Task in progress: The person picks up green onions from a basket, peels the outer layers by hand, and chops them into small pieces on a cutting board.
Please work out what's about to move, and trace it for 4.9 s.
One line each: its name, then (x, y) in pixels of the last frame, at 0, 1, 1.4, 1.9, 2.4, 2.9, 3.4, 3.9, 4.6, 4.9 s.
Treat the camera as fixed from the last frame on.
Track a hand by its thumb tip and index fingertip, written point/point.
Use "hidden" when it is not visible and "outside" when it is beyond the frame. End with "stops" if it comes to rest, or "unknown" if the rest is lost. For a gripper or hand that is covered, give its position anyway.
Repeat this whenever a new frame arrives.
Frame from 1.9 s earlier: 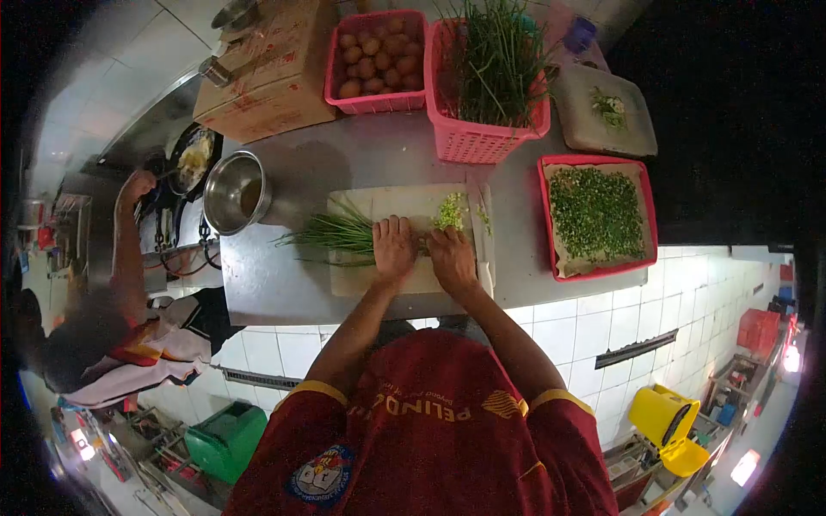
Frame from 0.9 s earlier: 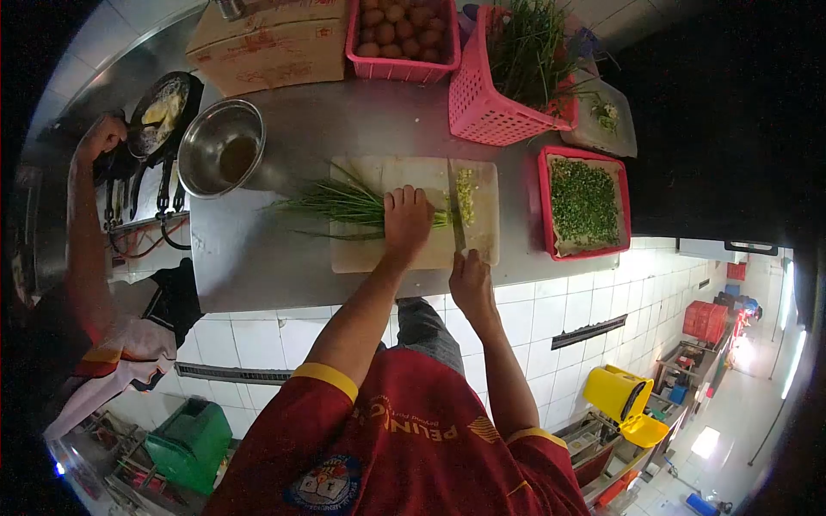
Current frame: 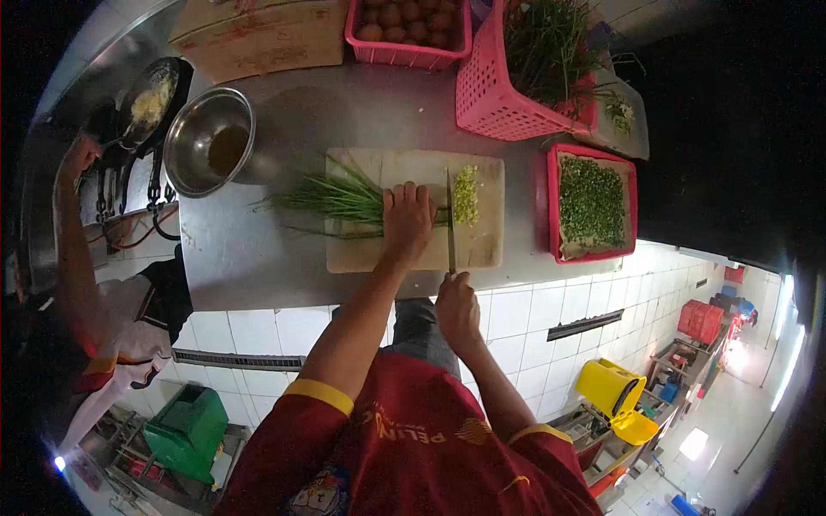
kitchen knife with white handle: (450, 235) (448, 211) (448, 233) (447, 233) (449, 219) (447, 203) (445, 198) (442, 197) (441, 203) (439, 207)
right hand: (446, 279)/(454, 284) (444, 249)/(453, 256) (443, 276)/(453, 280) (442, 277)/(452, 283) (448, 257)/(458, 265) (445, 246)/(458, 246) (440, 240)/(451, 245) (437, 244)/(448, 244) (439, 244)/(451, 248) (427, 250)/(440, 251)

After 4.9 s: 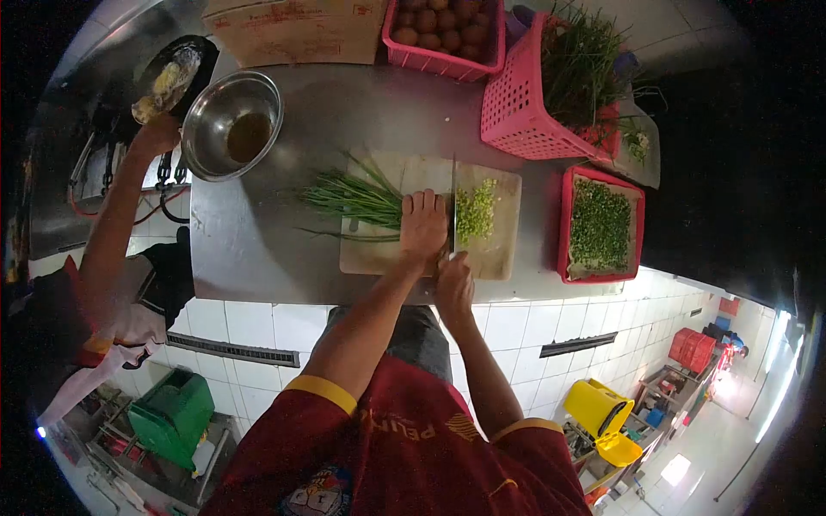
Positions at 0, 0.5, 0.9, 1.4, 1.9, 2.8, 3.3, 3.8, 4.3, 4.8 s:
kitchen knife with white handle: (454, 217) (456, 211) (506, 223) (510, 213) (506, 222) (506, 222) (512, 235) (461, 229) (456, 242) (451, 223)
left hand: (441, 211)/(435, 199) (444, 214)/(438, 203) (448, 213)/(443, 204) (447, 208)/(445, 199) (439, 215)/(437, 202) (429, 208)/(420, 198) stops
right hand: (440, 259)/(452, 261) (451, 251)/(460, 252) (506, 257)/(513, 260) (493, 260)/(503, 247) (454, 234)/(452, 226) (453, 229)/(458, 216) (507, 266)/(518, 266) (461, 270)/(465, 278) (453, 283)/(463, 289) (441, 266)/(450, 271)

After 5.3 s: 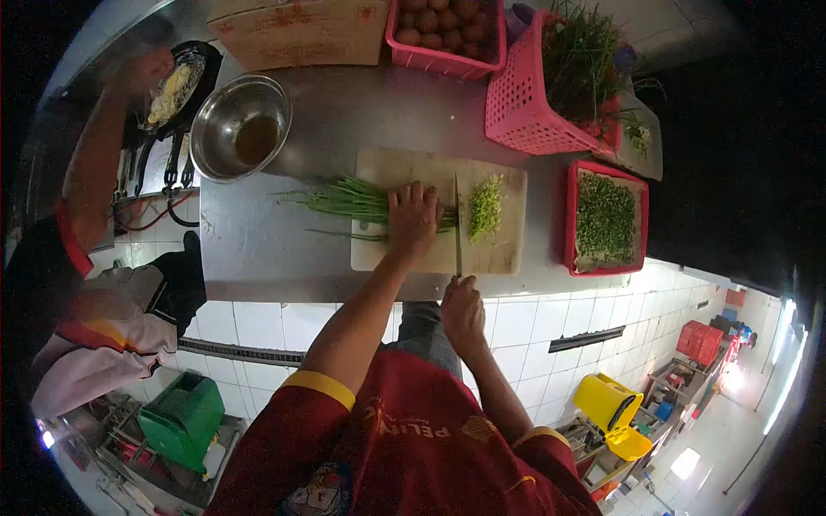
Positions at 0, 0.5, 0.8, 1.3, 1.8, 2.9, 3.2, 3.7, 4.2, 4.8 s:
kitchen knife with white handle: (458, 237) (461, 233) (458, 206) (455, 220) (452, 229) (448, 226) (453, 220) (449, 206) (446, 201) (444, 200)
right hand: (452, 282)/(463, 288) (461, 278)/(469, 288) (450, 252)/(458, 254) (441, 269)/(454, 269) (443, 274)/(461, 269) (439, 272)/(449, 278) (447, 265)/(462, 264) (445, 255)/(461, 243) (441, 252)/(452, 253) (440, 246)/(451, 245)

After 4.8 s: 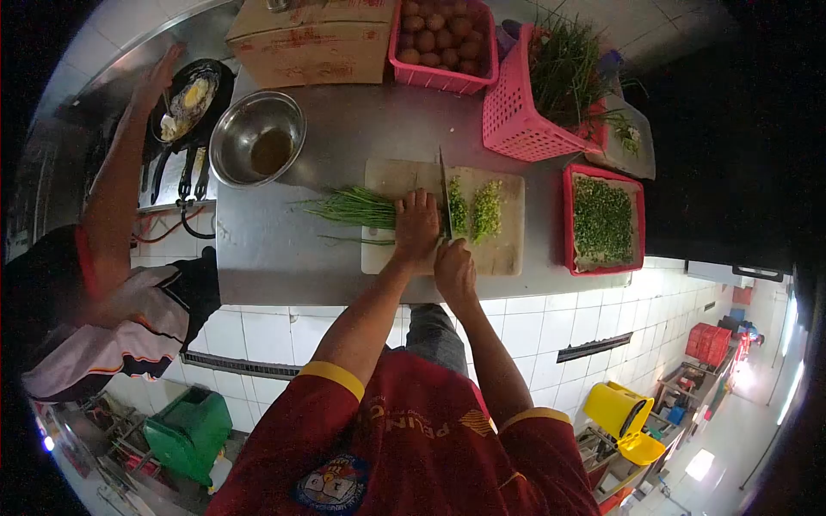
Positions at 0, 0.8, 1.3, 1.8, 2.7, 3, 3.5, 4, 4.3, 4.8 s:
kitchen knife with white handle: (447, 206) (442, 225) (442, 210) (468, 220) (513, 230) (511, 227) stops
bunch of green onions: (378, 212) (380, 212) (378, 211) (382, 215) (381, 216) (383, 215) (381, 214) (376, 213) (374, 214) (397, 210)
left hand: (434, 208)/(427, 197) (434, 205)/(429, 199) (434, 209)/(426, 201) (435, 213)/(428, 205) (438, 211)/(432, 206) (437, 212)/(430, 205) (434, 217)/(430, 206) (425, 220)/(422, 206) (423, 223)/(421, 206) (442, 213)/(440, 207)
right hand: (445, 248)/(455, 247) (434, 271)/(453, 259) (439, 254)/(455, 248) (467, 257)/(475, 262) (511, 264)/(522, 265) (510, 264)/(523, 256) (441, 237)/(440, 214) (442, 235)/(441, 217) (441, 234)/(438, 220) (460, 233)/(457, 221)

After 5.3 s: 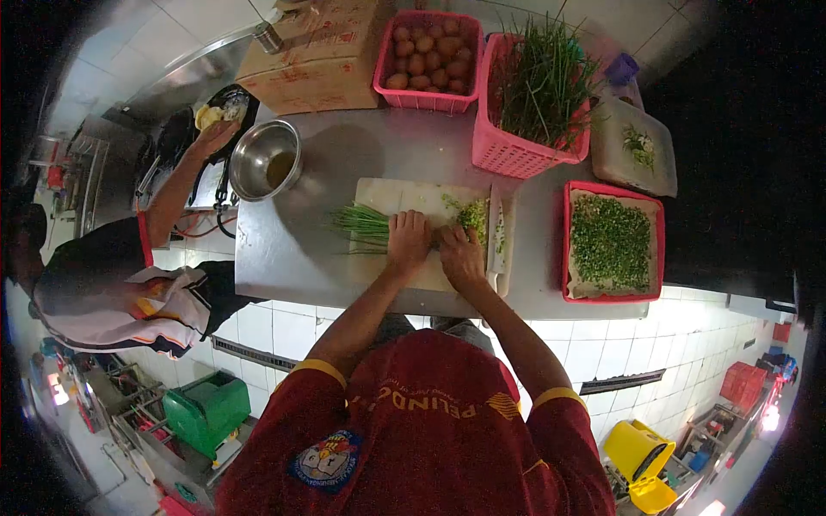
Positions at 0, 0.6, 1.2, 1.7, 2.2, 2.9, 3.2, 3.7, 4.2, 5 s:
kitchen knife with white handle: (497, 237) (493, 243) (444, 248) (445, 248) (447, 253) (442, 256) (447, 233) (444, 234) (442, 235) (431, 248)
right hand: (445, 254)/(442, 238) (485, 292)/(497, 282) (436, 282)/(446, 293) (437, 291)/(446, 291) (432, 292)/(445, 297) (429, 295)/(442, 301) (437, 269)/(445, 278) (431, 269)/(440, 274) (425, 277)/(444, 270) (422, 286)/(434, 288)

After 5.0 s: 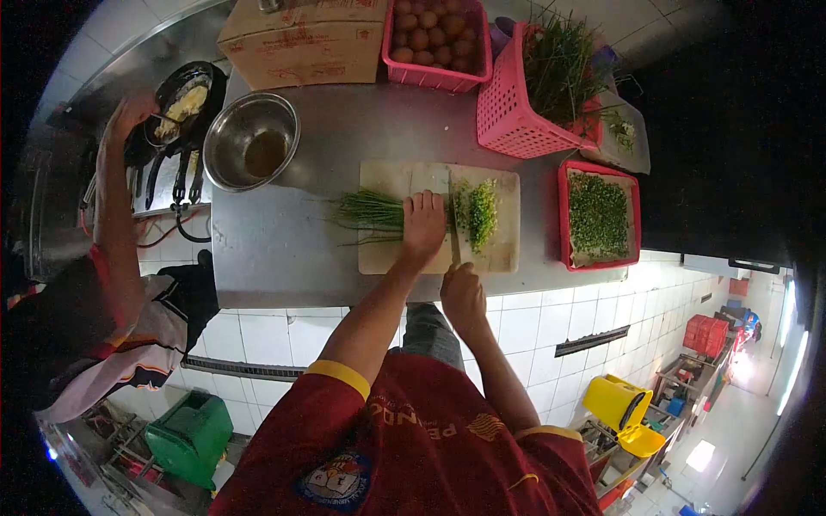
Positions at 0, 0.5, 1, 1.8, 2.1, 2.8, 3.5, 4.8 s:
kitchen knife with white handle: (453, 230) (451, 228) (451, 222) (441, 222) (443, 215) (505, 236) (516, 208) (516, 208)
right hand: (450, 270)/(460, 271) (445, 270)/(457, 274) (447, 264)/(459, 267) (434, 267)/(446, 267) (432, 265)/(454, 245) (495, 264)/(504, 265) (492, 234)/(494, 226) (444, 226)/(443, 217)

